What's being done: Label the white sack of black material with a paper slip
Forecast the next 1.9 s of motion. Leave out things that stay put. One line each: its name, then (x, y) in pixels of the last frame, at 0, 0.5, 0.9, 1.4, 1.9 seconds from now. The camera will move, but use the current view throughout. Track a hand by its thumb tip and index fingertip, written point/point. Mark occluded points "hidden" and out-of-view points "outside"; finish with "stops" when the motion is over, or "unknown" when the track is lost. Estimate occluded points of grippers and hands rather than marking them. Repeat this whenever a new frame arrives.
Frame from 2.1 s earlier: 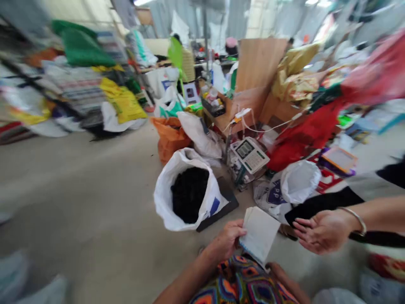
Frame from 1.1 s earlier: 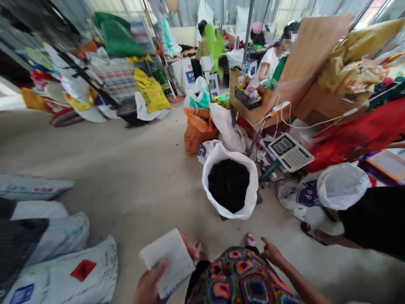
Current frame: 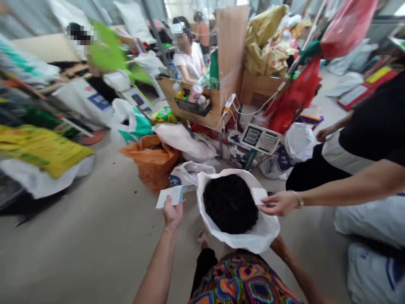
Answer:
small spiral notepad: (170, 197) (155, 176) (185, 172) (180, 172) (165, 179)
small paper slip: (259, 196) (259, 196) (259, 196) (232, 197) (245, 193)
left hand: (170, 194)/(175, 188) (153, 174)/(165, 171) (184, 171)/(190, 167) (179, 170)/(187, 167) (164, 178)/(176, 175)

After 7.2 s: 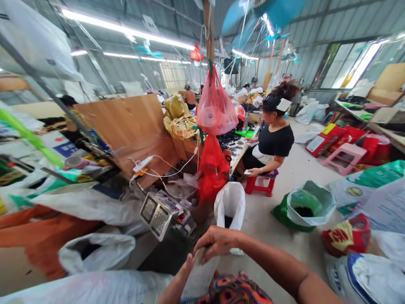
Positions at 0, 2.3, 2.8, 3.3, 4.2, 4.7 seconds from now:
small spiral notepad: (199, 277) (195, 264) (179, 277) (161, 291) (152, 294) (163, 282)
left hand: (186, 249)/(204, 244) (190, 271)/(203, 249) unknown
right hand: (204, 266)/(195, 257) (229, 196)/(226, 194) (223, 235)/(218, 234) unknown

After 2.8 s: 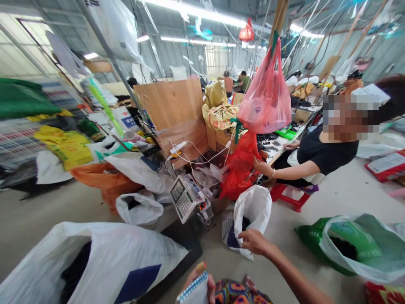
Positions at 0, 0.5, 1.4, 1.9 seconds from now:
small spiral notepad: (198, 292) (179, 297) (171, 296) (182, 285)

